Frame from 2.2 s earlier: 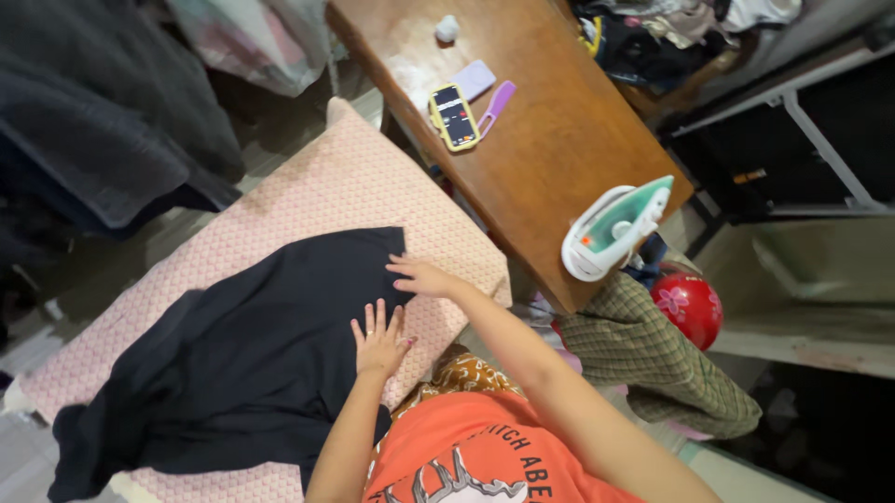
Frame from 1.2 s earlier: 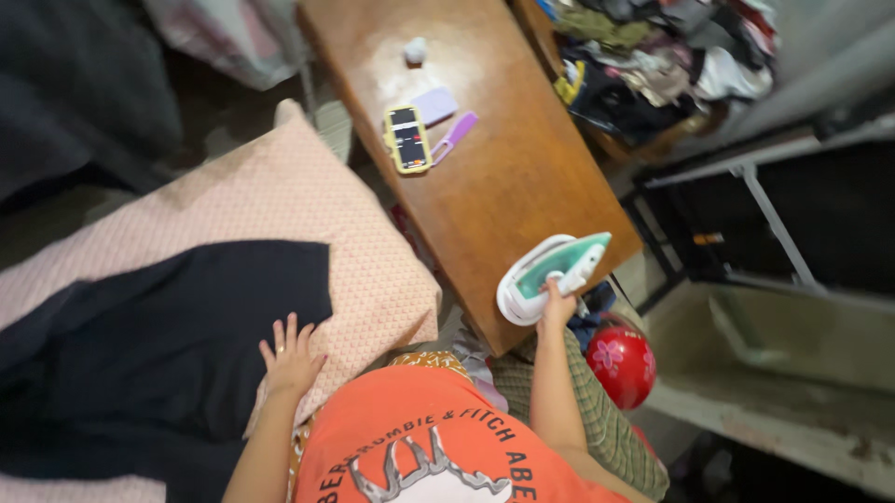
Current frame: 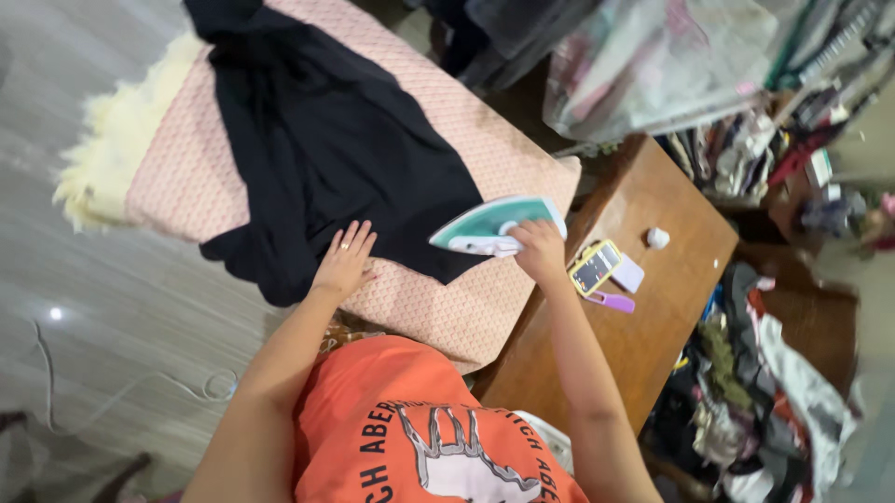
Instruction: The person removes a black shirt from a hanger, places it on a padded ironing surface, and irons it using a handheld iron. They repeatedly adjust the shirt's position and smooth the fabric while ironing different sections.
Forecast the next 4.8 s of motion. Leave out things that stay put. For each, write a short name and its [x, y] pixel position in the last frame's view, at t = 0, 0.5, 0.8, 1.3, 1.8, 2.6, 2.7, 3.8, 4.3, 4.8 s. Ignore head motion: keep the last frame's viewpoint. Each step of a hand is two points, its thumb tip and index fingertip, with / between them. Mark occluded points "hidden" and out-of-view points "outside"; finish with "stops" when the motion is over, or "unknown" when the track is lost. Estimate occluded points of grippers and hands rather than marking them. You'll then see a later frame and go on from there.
teal and white cordless iron: [501, 228] [455, 219] [438, 235] [461, 205] [456, 217] [492, 219] [506, 216] [482, 183] [462, 257] [467, 258]
left hand: [374, 275]/[372, 233] [362, 273]/[379, 240] [357, 273]/[379, 240] [354, 275]/[378, 242] [355, 275]/[380, 241] [357, 273]/[377, 239] [356, 271]/[378, 239] [355, 265]/[374, 232] [382, 252]/[390, 221] [392, 263]/[407, 232]
right hand: [515, 242]/[511, 236] [473, 221]/[462, 222] [458, 236]/[447, 238] [477, 198]/[469, 201] [472, 214]/[462, 218] [513, 217]/[502, 220] [527, 212]/[516, 214] [495, 184]/[490, 184] [467, 257]/[473, 261] [477, 256]/[482, 267]

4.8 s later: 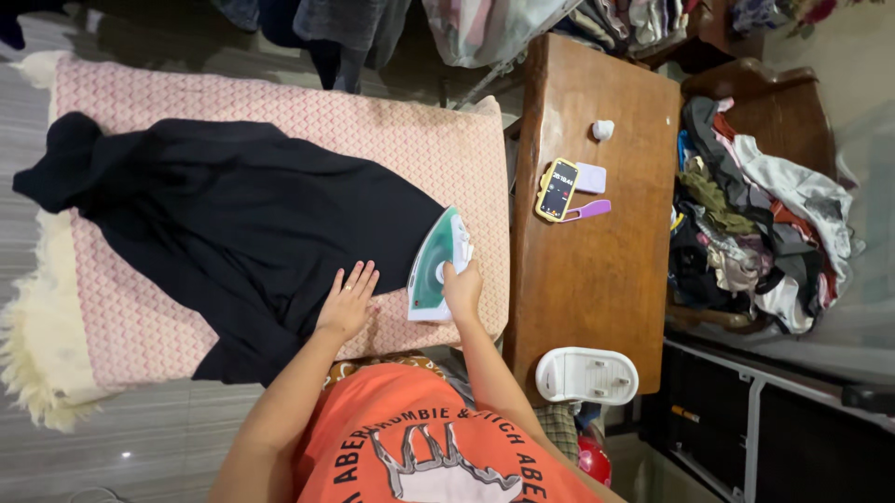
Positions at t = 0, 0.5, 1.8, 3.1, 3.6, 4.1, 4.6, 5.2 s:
black shirt: [245, 224] [245, 224] [240, 246] [253, 303] [228, 292] [231, 297] [228, 302] [222, 304]
teal and white cordless iron: [439, 268] [478, 207] [486, 177] [486, 177] [486, 177] [486, 177] [486, 177] [476, 187]
left hand: [377, 306]/[375, 271] [372, 306]/[375, 275] [333, 321]/[341, 307] [366, 243]/[357, 233] [349, 189]/[335, 193] [388, 200]/[380, 195] [385, 197]/[368, 184] [313, 224]/[301, 213]
right hand: [447, 262]/[457, 269] [479, 203]/[496, 199] [366, 337]/[367, 280] [419, 301]/[410, 297] [438, 240]/[440, 242] [433, 241]/[441, 242] [458, 228]/[469, 208] [465, 217]/[476, 203]

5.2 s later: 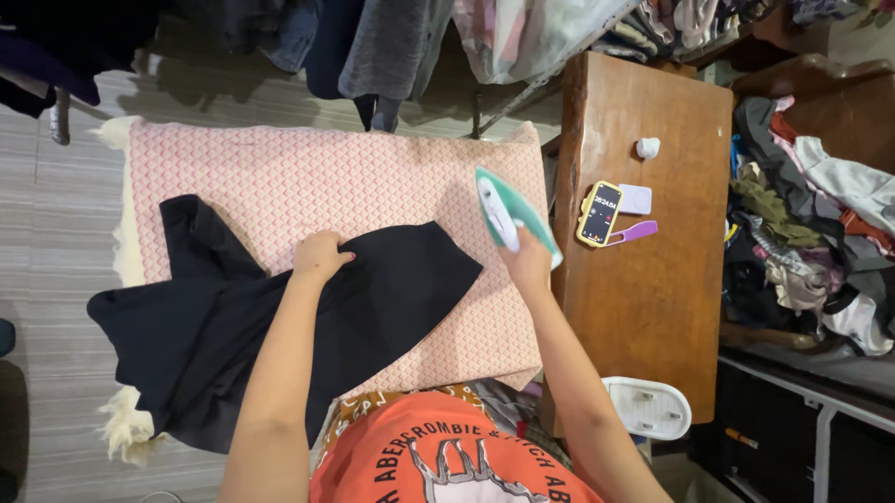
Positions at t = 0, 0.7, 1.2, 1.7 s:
teal and white cordless iron: [513, 219] [399, 285] [402, 289] [424, 312]
right hand: [502, 248]/[513, 234] [405, 294]/[418, 280] [406, 299]/[419, 282] [428, 321]/[444, 309]

